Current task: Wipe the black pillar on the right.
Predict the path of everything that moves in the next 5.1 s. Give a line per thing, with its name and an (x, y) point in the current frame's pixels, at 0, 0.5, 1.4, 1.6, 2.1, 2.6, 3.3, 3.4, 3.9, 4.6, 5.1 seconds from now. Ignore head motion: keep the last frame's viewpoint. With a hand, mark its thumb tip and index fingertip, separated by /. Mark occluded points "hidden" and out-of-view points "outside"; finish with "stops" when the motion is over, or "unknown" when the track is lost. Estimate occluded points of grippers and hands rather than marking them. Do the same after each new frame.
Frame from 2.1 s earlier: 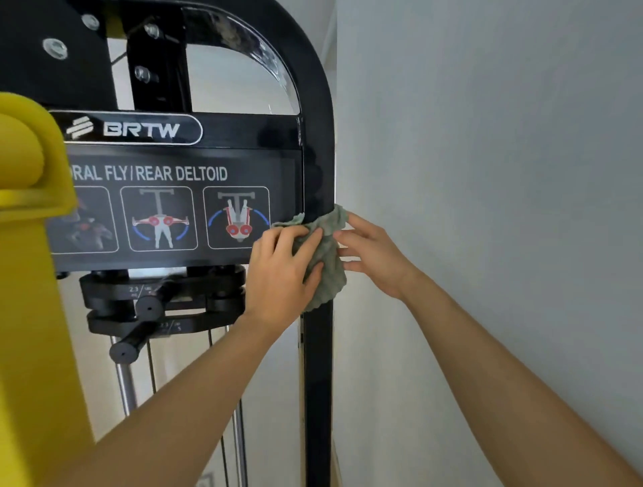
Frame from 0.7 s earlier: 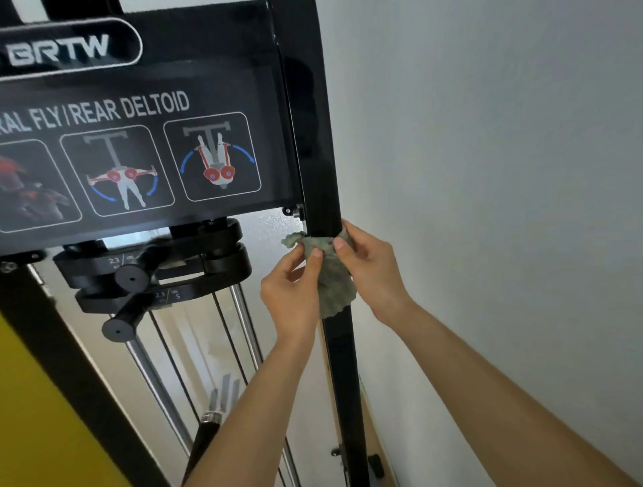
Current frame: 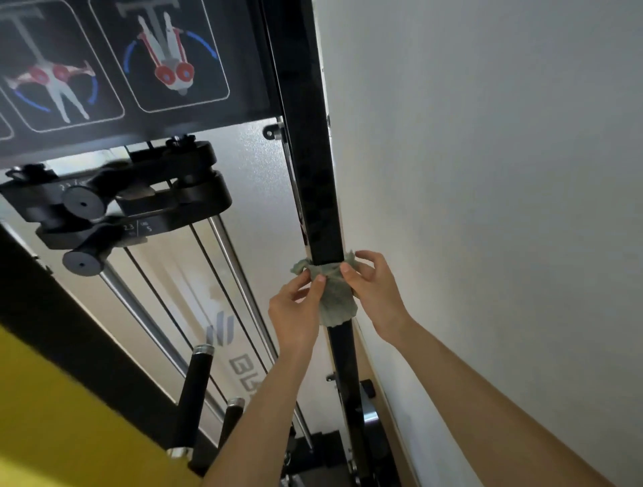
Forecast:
small grey-green cleaning cloth: (334, 288) (340, 331) (347, 370) (349, 388) (356, 434) (361, 456) (362, 478) (364, 479) (365, 484) (363, 476) (364, 482)
left hand: (318, 275)/(309, 268) (326, 322)/(319, 309) (336, 370)/(331, 360) (340, 391)/(334, 382) (350, 435)/(345, 425) (356, 459)/(360, 460) (361, 480)/(365, 476) (362, 481)/(364, 475) (360, 481)/(361, 476) (361, 474)/(363, 468) (358, 479)/(363, 478)
right hand: (340, 265)/(349, 252) (347, 315)/(348, 309) (354, 371)/(354, 366) (353, 390)/(355, 386) (362, 434)/(363, 431) (365, 457)/(366, 454) (367, 486)/(365, 482) outside/(365, 484) outside/(376, 470) (385, 486)/(376, 470) (384, 485)/(376, 470)

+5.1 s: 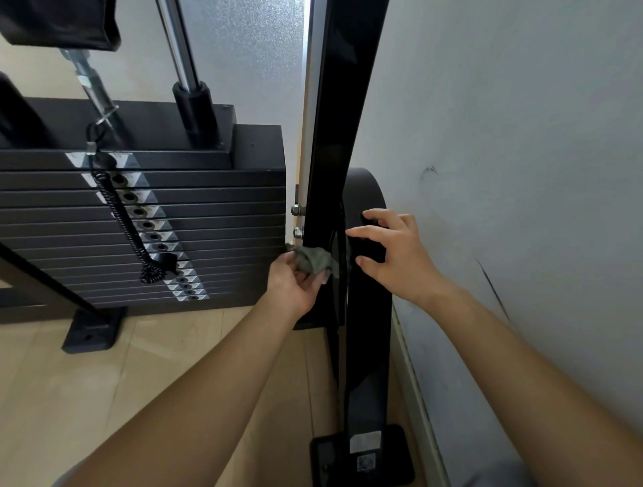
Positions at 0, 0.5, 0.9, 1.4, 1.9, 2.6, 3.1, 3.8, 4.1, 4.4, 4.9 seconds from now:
small grey-green cleaning cloth: (312, 261) (322, 245) (316, 274) (311, 297) (318, 254) (385, 271) (363, 263) (359, 215) (364, 232) (357, 233) (359, 235)
left hand: (300, 255)/(312, 256) (321, 236)/(321, 237) (315, 264)/(317, 266) (305, 290)/(314, 289) (308, 243)/(311, 243) (361, 246)/(349, 246) (341, 244)/(338, 256) (322, 234)/(308, 190) (317, 220)/(309, 183) (280, 197)/(273, 157) (276, 198)/(272, 159)
right hand: (359, 258)/(349, 231) (359, 257)/(348, 231) (359, 254)/(350, 232) (361, 259)/(351, 232) (360, 260)/(349, 232) (404, 242)/(398, 235) (362, 282)/(361, 244) (340, 215)/(355, 177) (350, 247)/(362, 198) (338, 245)/(356, 192) (342, 250)/(358, 200)

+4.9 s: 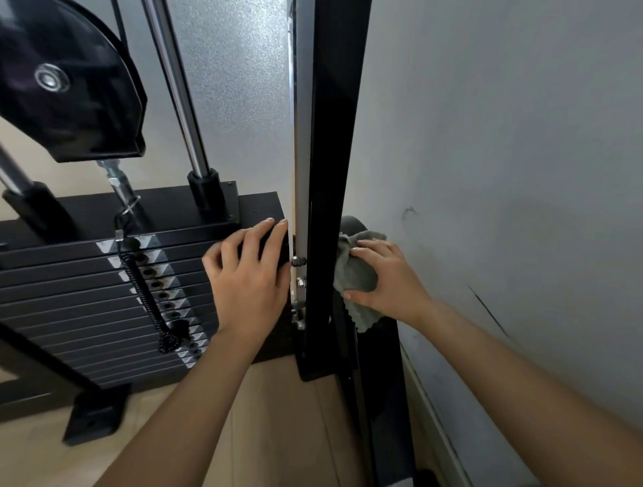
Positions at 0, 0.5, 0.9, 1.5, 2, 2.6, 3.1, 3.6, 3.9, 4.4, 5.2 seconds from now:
small grey-green cleaning cloth: (358, 277) (349, 268) (357, 287) (367, 296) (380, 351) (385, 422) outside outside (390, 459) (380, 375) (348, 313)
left hand: (281, 255)/(274, 222) (281, 255)/(274, 222) (325, 294)/(325, 270) (360, 301)/(346, 265) (366, 332)/(353, 320) (378, 399)/(368, 399) (387, 469)/(378, 470) (391, 475)/(358, 452) (380, 436)/(359, 413) (372, 348)/(351, 336) (344, 278)/(351, 272)
right hand: (345, 293)/(352, 246) (334, 273)/(346, 230) (348, 310)/(357, 253) (377, 289)/(371, 256) (386, 319)/(395, 318) (394, 392)/(402, 390) (405, 476)/(412, 467) (397, 457)/(411, 450) (398, 424)/(406, 409) (390, 345)/(396, 326) (350, 283)/(344, 272)

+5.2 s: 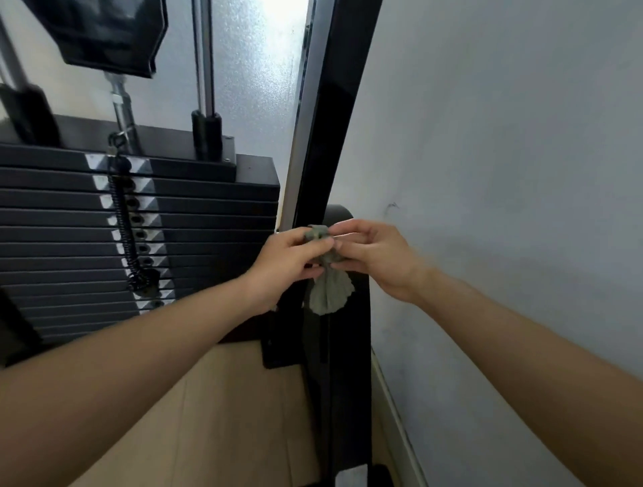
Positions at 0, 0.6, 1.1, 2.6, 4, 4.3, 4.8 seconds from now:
small grey-green cleaning cloth: (328, 276) (298, 286) (311, 277) (309, 320) (315, 381) (318, 400) (312, 322)
left hand: (328, 240)/(335, 237) (285, 256)/(293, 261) (269, 274)/(262, 291) (301, 297)/(321, 309) (312, 347)/(335, 372) (317, 377)/(334, 397) (308, 311)/(315, 311)
right hand: (333, 245)/(328, 236) (298, 293)/(302, 277) (324, 262)/(326, 265) (343, 282)/(339, 245) (341, 304)/(341, 254) (331, 317)/(341, 267) (330, 315)/(342, 267)

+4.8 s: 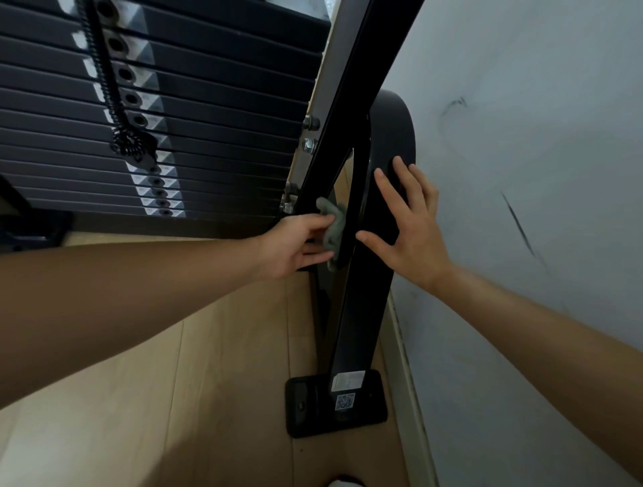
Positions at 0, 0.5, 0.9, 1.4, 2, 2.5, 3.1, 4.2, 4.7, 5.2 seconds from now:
small grey-green cleaning cloth: (334, 231) (329, 271) (311, 329) (325, 255) (326, 249) (325, 280) (325, 252) (317, 315) (331, 364) (355, 265)
left hand: (331, 219)/(338, 220) (341, 262)/(337, 259) (319, 314)/(315, 315) (323, 287)/(335, 267) (308, 299)/(329, 260) (292, 325)/(331, 303) (310, 298)/(334, 268) (315, 317)/(316, 315) (341, 336)/(333, 328) (367, 245)/(368, 240)
right hand: (358, 227)/(384, 171) (358, 227)/(383, 174) (357, 226)/(382, 175) (358, 226)/(382, 177) (357, 226)/(383, 179) (356, 226)/(382, 179) (356, 228)/(381, 179) (357, 227)/(380, 178) (358, 231)/(378, 174) (390, 243)/(375, 238)

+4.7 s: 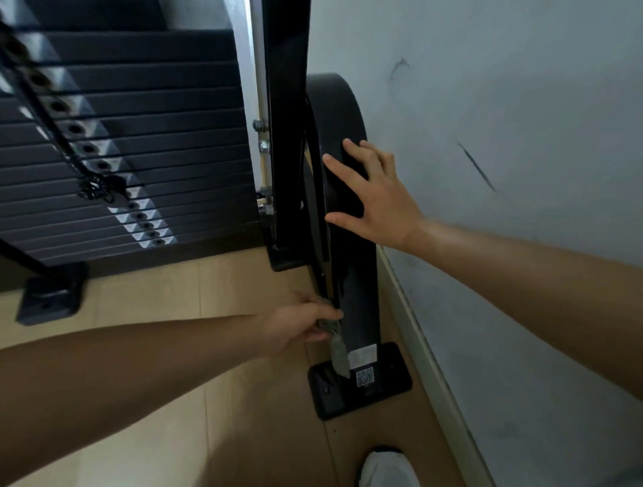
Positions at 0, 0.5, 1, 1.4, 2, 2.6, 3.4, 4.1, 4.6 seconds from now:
small grey-green cleaning cloth: (336, 343) (326, 246) (357, 233) (356, 170) (349, 161) (376, 147) (364, 182) (376, 156) (381, 222)
left hand: (339, 316)/(331, 310) (333, 224)/(334, 220) (337, 218)/(342, 216) (340, 170)/(342, 140) (327, 186)/(332, 166) (332, 207)/(325, 172) (329, 222)/(326, 171) (327, 225)/(327, 172) (332, 240)/(325, 179)
right hand: (328, 213)/(332, 156) (352, 217)/(340, 216) (385, 205)/(382, 199) (370, 159)/(378, 132) (340, 174)/(344, 145) (392, 125)/(390, 127) (368, 164)/(372, 166) (379, 122)/(369, 142) (374, 206)/(368, 209)

